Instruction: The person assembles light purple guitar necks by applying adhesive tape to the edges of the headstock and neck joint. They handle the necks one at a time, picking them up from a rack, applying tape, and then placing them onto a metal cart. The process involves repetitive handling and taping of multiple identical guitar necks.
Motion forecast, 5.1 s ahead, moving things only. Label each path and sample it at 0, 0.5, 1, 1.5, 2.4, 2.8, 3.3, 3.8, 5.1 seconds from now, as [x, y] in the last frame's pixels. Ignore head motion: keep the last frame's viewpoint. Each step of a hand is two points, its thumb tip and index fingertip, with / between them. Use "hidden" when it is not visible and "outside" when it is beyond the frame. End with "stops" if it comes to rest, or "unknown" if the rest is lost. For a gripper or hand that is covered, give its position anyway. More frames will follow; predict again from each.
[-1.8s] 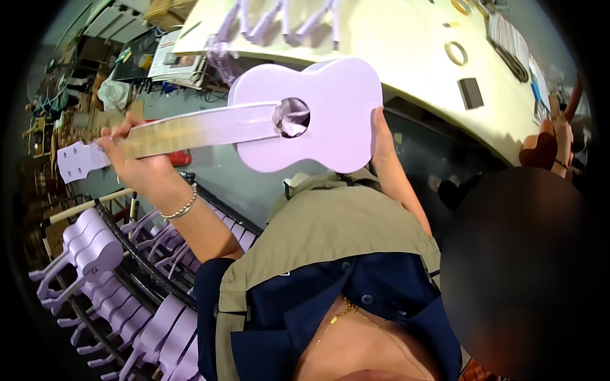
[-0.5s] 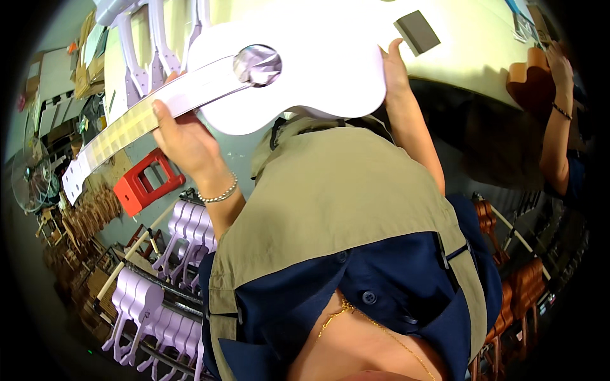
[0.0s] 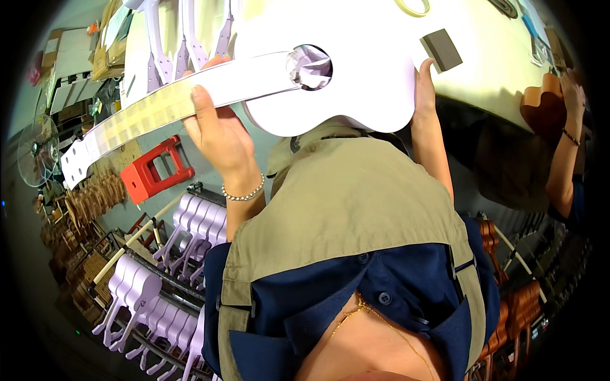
light purple ukulele: [286, 72] [297, 71] [280, 71] [277, 82] [282, 104] [261, 108] [311, 93] [310, 95] [340, 13]
left hand: [194, 88]/[196, 63] [232, 136]/[206, 58] [169, 120]/[183, 95] [192, 126]/[207, 108] [246, 111]/[258, 103] [187, 139]/[181, 124] [273, 112]/[216, 96] [282, 115]/[213, 96] [324, 16]/outside
right hand: [426, 57]/[394, 52] [399, 82]/[402, 62] [383, 95]/[403, 46] [375, 94]/[395, 39] [343, 141]/[348, 47] [368, 106]/[370, 84] [361, 121]/[361, 107] [356, 123]/[356, 110] [448, 65]/[445, 51]

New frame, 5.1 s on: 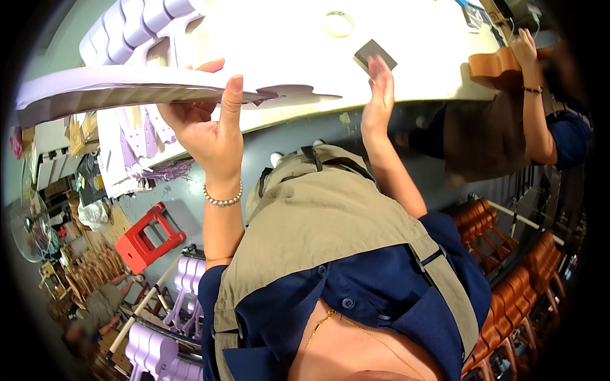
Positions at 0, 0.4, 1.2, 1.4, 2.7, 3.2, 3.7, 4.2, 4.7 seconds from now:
light purple ukulele: [253, 71] [250, 67] [233, 132] [229, 150] [262, 76] [222, 92] [221, 113] [217, 118] [223, 124]
left hand: [240, 80]/[184, 69] [232, 77]/[179, 70] [171, 180]/[178, 171] [210, 174]/[215, 173] [222, 68]/[204, 39] [150, 98]/[149, 80] [148, 148]/[158, 136] [148, 152]/[158, 138] [152, 146]/[160, 131]
right hand: [378, 73]/[374, 61] [276, 23]/[293, 2] [325, 144]/[306, 81] [281, 184]/[269, 101] [306, 105]/[320, 42] [335, 71]/[341, 52] [341, 87]/[313, 82] [349, 88]/[314, 76] [354, 88]/[320, 83]

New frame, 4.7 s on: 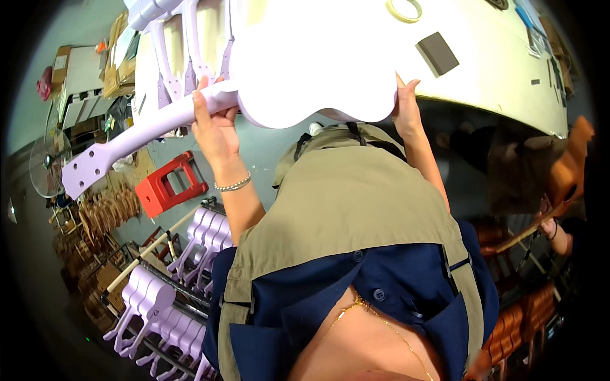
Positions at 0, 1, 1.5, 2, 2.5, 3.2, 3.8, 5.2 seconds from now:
light purple ukulele: [276, 84] [289, 79] [310, 71] [332, 50] stops
roll of cream masking tape: [404, 9] [405, 9] [405, 9] [430, 32] [393, 77] [437, 132] [446, 95] [435, 47]
left hand: [193, 96]/[205, 81] [186, 103]/[203, 89] [237, 115]/[255, 107] [287, 106]/[300, 121] [380, 90]/[379, 77] [365, 98]/[360, 97] [379, 51]/[372, 49] [362, 43]/[369, 46]
right hand: [418, 78]/[383, 64] [427, 79]/[387, 56] [394, 18]/[399, 14] [432, 43]/[426, 40] [387, 100]/[386, 93] [460, 122]/[459, 120] [454, 87]/[446, 83] [411, 60]/[421, 32]

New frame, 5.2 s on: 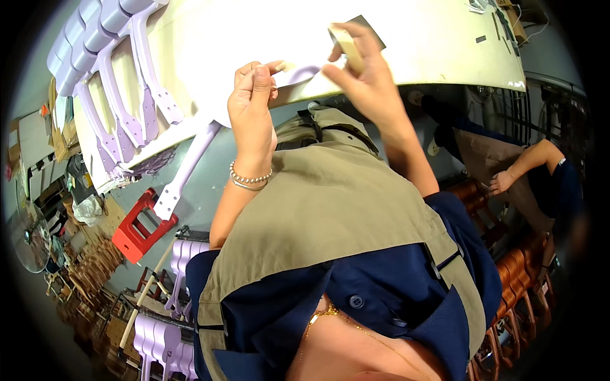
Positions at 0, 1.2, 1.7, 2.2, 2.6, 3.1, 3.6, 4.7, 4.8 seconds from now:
light purple ukulele: [229, 81] [233, 45] [192, 26] [170, 78] [165, 85] [187, 70] [204, 63] [191, 92] [181, 98]
roll of cream masking tape: [346, 48] [416, 86] [434, 126] [353, 39] [306, 21] [314, 9] [302, 9] outside outside
left hand: [262, 67]/[274, 64] [232, 26]/[233, 6] [65, 38]/[89, 12] [67, 135]/[80, 111] [68, 140]/[82, 118] [59, 125]/[78, 105] [64, 109]/[82, 84] [93, 117]/[74, 128] [88, 129]/[71, 136]
right hand: [323, 69]/[331, 29] [363, 79]/[368, 80] [400, 118]/[400, 121] [318, 71]/[323, 68] [264, 72]/[274, 63] [272, 67]/[283, 57] [267, 70]/[277, 60] [329, 2]/outside [326, 5]/outside

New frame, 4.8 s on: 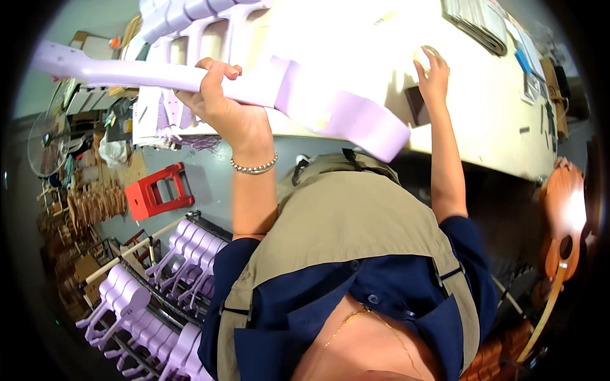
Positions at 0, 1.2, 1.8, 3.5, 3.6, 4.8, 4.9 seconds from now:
light purple ukulele: [291, 90] [326, 93] [331, 86] [310, 73] [321, 64] [293, 62] [293, 62]
roll of cream masking tape: [425, 59] [428, 59] [428, 59] [428, 59] [431, 61] outside outside
left hand: [218, 64]/[187, 60] [203, 84]/[206, 50] [212, 80]/[219, 49] outside outside [321, 4]/[312, 2] [323, 2]/[315, 0]
right hand: [416, 66]/[422, 53] [423, 128]/[408, 107] [434, 111]/[401, 98] [408, 94]/[405, 94] [428, 66]/[432, 64] [334, 11]/[333, 3] [336, 9]/[334, 1]

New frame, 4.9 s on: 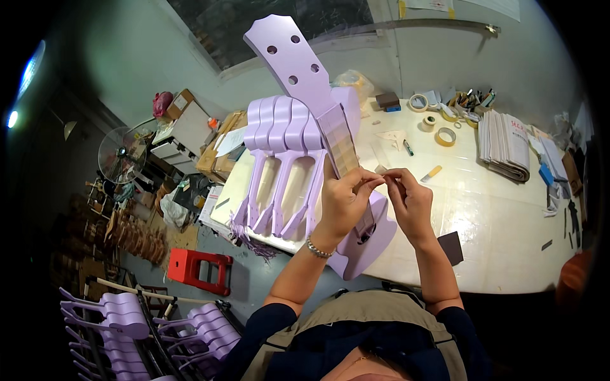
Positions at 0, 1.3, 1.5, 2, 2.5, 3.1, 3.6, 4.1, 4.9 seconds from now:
light purple ukulele: [357, 217] [361, 228] [359, 223] [364, 225] [367, 218] [366, 222] [380, 222] [383, 229] [395, 206]
roll of cream masking tape: [383, 173] [412, 155] [419, 145] [352, 43] [336, 28] [358, 16] [425, 68] [444, 130] [454, 213]
left hand: [380, 180]/[376, 178] [360, 181]/[361, 164] [360, 182]/[353, 152] [365, 189]/[365, 156] [371, 191]/[370, 157] [365, 189]/[372, 159] [381, 188]/[392, 158] [384, 196]/[399, 167] [448, 207]/[450, 193]
right hand: [388, 182]/[388, 177] [383, 180]/[389, 176] [397, 167]/[400, 164] [316, 99]/[325, 87] [306, 69]/[317, 62] [312, 64]/[335, 41] [399, 85]/[397, 84] [355, 54]/[383, 34] [426, 266]/[430, 260]

